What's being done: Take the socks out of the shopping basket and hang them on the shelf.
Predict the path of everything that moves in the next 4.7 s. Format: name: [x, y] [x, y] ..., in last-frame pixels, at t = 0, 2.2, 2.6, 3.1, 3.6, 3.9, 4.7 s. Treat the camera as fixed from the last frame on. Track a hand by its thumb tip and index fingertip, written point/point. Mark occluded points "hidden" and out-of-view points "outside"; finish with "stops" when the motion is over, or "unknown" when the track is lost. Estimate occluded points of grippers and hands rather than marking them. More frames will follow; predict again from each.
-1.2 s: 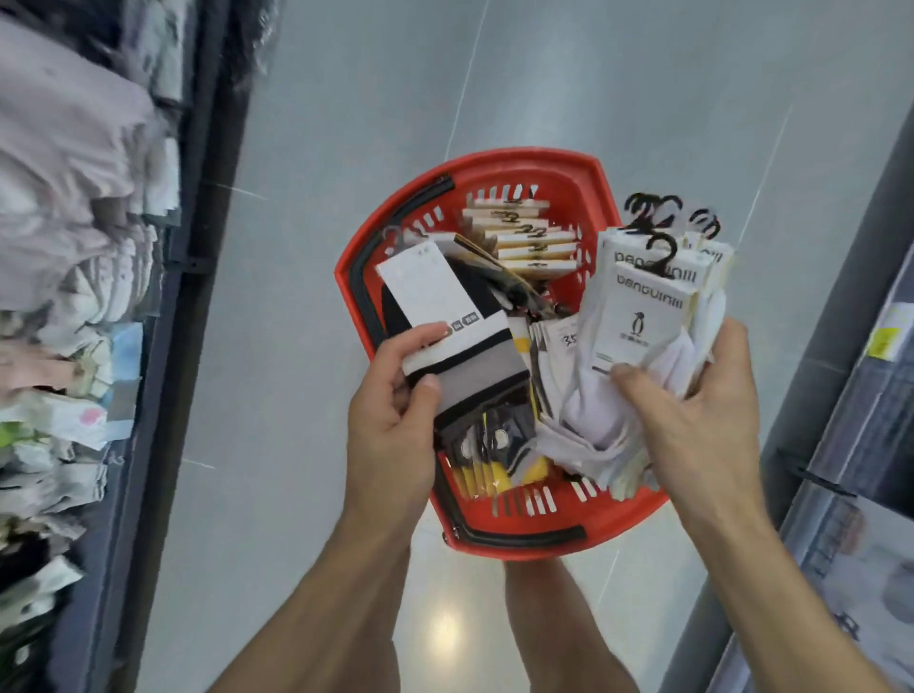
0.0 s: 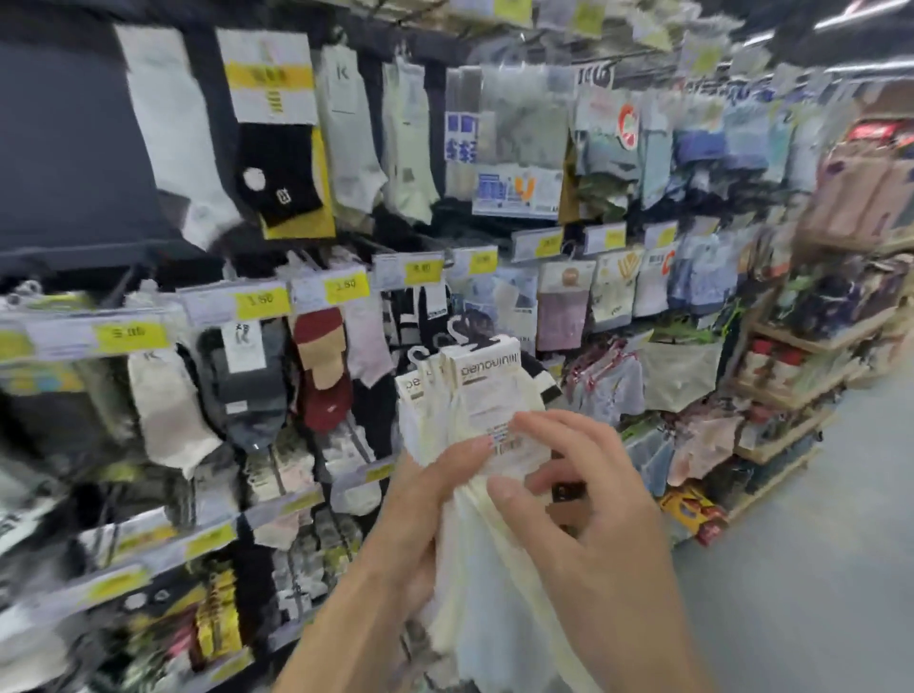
white and pale blue Penguin socks: [500, 514] [519, 202] [524, 185] [510, 190] [467, 153] [441, 145] [473, 81]
black socks with grey stripes: [540, 383] hidden hidden hidden hidden [495, 198] [498, 205]
left hand: [506, 452]/[512, 416] [482, 166]/[469, 163] [499, 146]/[473, 142] [472, 154]/[458, 144] [459, 159]/[442, 148] [458, 168]/[442, 156] [462, 166]/[446, 160]
right hand: [490, 484]/[500, 422] [496, 152]/[489, 143] [504, 132]/[495, 130] [495, 126]/[475, 126] [455, 79]/[447, 76] [429, 79]/[434, 53] [474, 143]/[461, 124]

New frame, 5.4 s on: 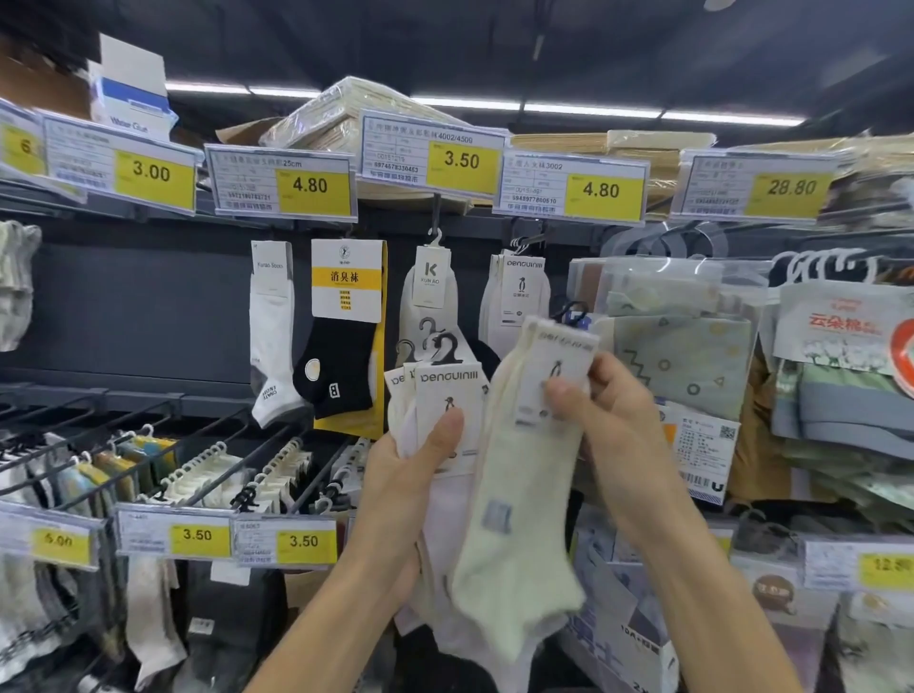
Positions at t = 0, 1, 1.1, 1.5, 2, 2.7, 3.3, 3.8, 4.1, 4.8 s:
pale green Penguin socks: [528, 479] [512, 324] [511, 314] [511, 314] [511, 314] hidden hidden hidden hidden hidden
lilac-white Penguin socks: [446, 493] [472, 532] [472, 528] [488, 527] [504, 522] [521, 339] [515, 342] [515, 322] [515, 322] hidden
off-white Penguin socks: hidden hidden hidden hidden hidden [462, 515] [460, 522] [469, 525] [475, 523] [541, 358]
cream Penguin socks: hidden hidden hidden hidden hidden hidden hidden hidden [413, 413] [462, 516]
black socks with grey stripes: hidden [534, 475] [531, 471] hidden hidden [523, 476] [522, 481] [535, 520] [540, 525] [508, 450]
left hand: [463, 412]/[474, 399] [464, 422]/[477, 410] [464, 423]/[474, 409] [441, 406]/[485, 403] [448, 413]/[467, 405] [444, 413]/[464, 410] [448, 416]/[467, 408] [439, 407]/[470, 399] [438, 405]/[467, 397] [435, 418]/[458, 408]
right hand: [541, 384]/[541, 364] [521, 311]/[554, 265] [520, 313]/[546, 265] [485, 442]/[495, 389] [520, 408]/[507, 394] [542, 289]/[553, 245] [536, 315]/[537, 276] [475, 426]/[479, 383] [488, 425]/[482, 377] [555, 278]/[568, 234]

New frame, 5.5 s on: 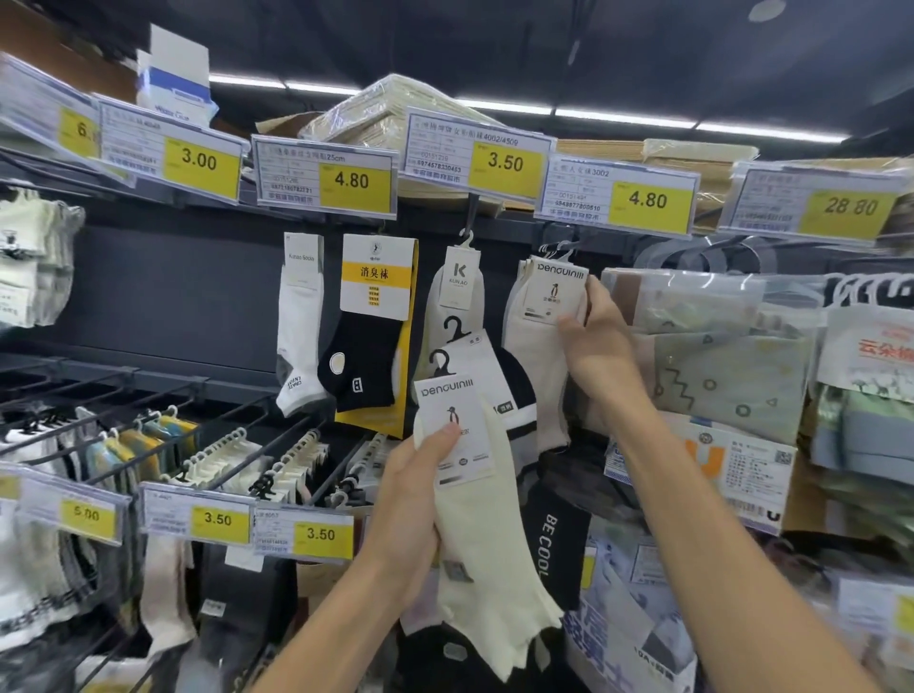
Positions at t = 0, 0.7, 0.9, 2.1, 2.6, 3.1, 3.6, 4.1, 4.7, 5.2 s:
off-white Penguin socks: [543, 350] [536, 305] [536, 305] hidden hidden hidden hidden hidden hidden hidden
cream Penguin socks: [483, 522] [538, 444] [589, 389] [512, 354] stops
black socks with grey stripes: [526, 457] [473, 428] [503, 484] outside [511, 642] [500, 638] [495, 644] stops
left hand: [461, 429]/[486, 419] [477, 421]/[499, 422] [479, 441]/[488, 429] outside outside outside outside unknown
right hand: [566, 312]/[573, 277] [593, 332]/[601, 323] [617, 283]/[625, 263] [550, 683]/[555, 628] [532, 591]/[525, 563] [521, 587]/[511, 559] outside unknown

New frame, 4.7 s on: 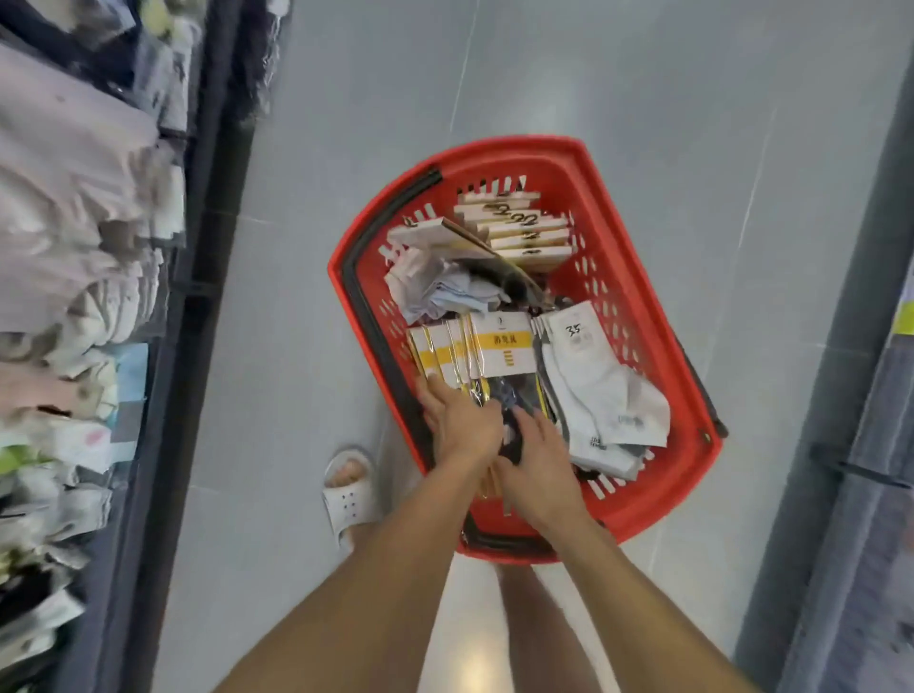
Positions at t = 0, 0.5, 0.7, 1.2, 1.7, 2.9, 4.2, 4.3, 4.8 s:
black striped-cuff socks in yellow packet: [507, 383] [512, 405] [505, 471] hidden hidden hidden hidden hidden hidden
grey socks in yellow packet: [457, 357] [475, 367] [437, 420] hidden hidden hidden hidden hidden hidden
black lettered socks in yellow packet: [426, 354] [449, 363] [400, 412] hidden hidden hidden hidden hidden hidden
left hand: [489, 399]/[431, 374] [509, 415]/[448, 389] [502, 473]/[466, 429] unknown
right hand: [499, 458]/[516, 411] [515, 464]/[511, 426] [516, 435]/[530, 388] unknown

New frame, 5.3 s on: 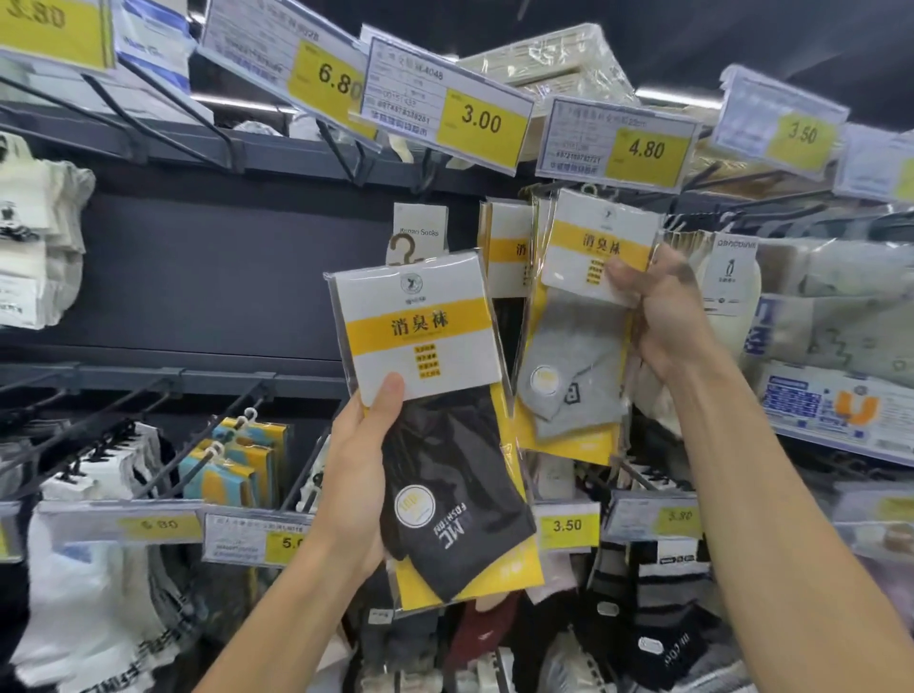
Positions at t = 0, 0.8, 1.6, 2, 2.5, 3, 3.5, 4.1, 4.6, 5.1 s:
grey socks in yellow packet: [583, 329] [535, 291] [496, 296] hidden hidden hidden hidden hidden hidden hidden
black lettered socks in yellow packet: [440, 429] [452, 437] [556, 364] [530, 319] hidden hidden hidden hidden hidden hidden
left hand: [395, 381]/[428, 362] [425, 385]/[448, 369] [458, 409]/[466, 371] [485, 433]/[505, 408] outside unknown
right hand: [606, 263]/[605, 244] [548, 267]/[568, 231] [595, 301]/[609, 261] [568, 291]/[582, 246] outside unknown

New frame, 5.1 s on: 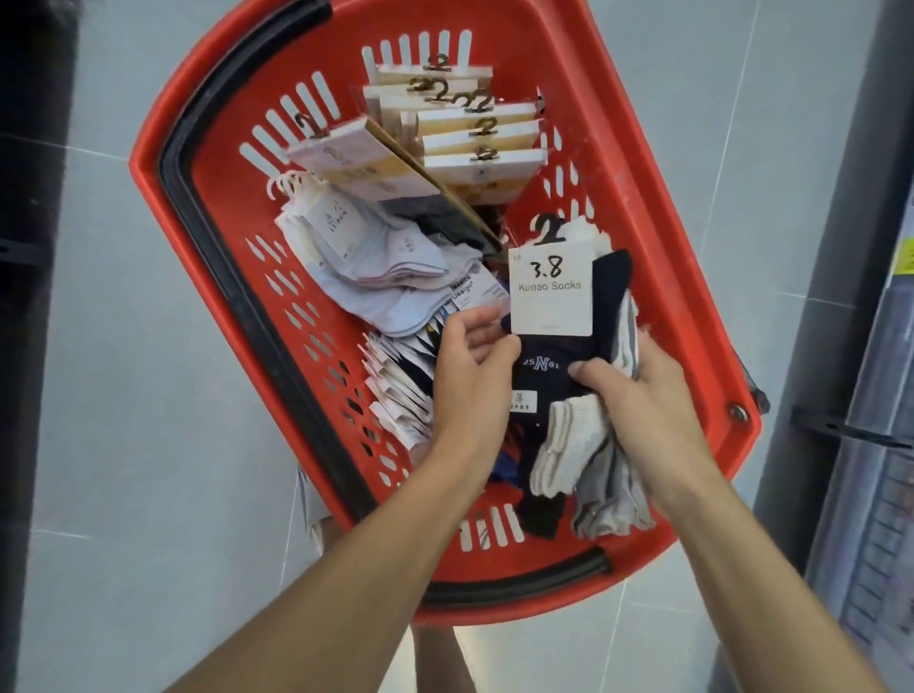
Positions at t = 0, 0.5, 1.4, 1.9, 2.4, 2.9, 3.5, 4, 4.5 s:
navy Kunao socks: [554, 357] [574, 343] hidden hidden hidden hidden hidden hidden hidden
left hand: [512, 336]/[504, 309] [591, 239]/[614, 196] unknown
right hand: [571, 369]/[561, 327] [628, 391]/[552, 223] unknown

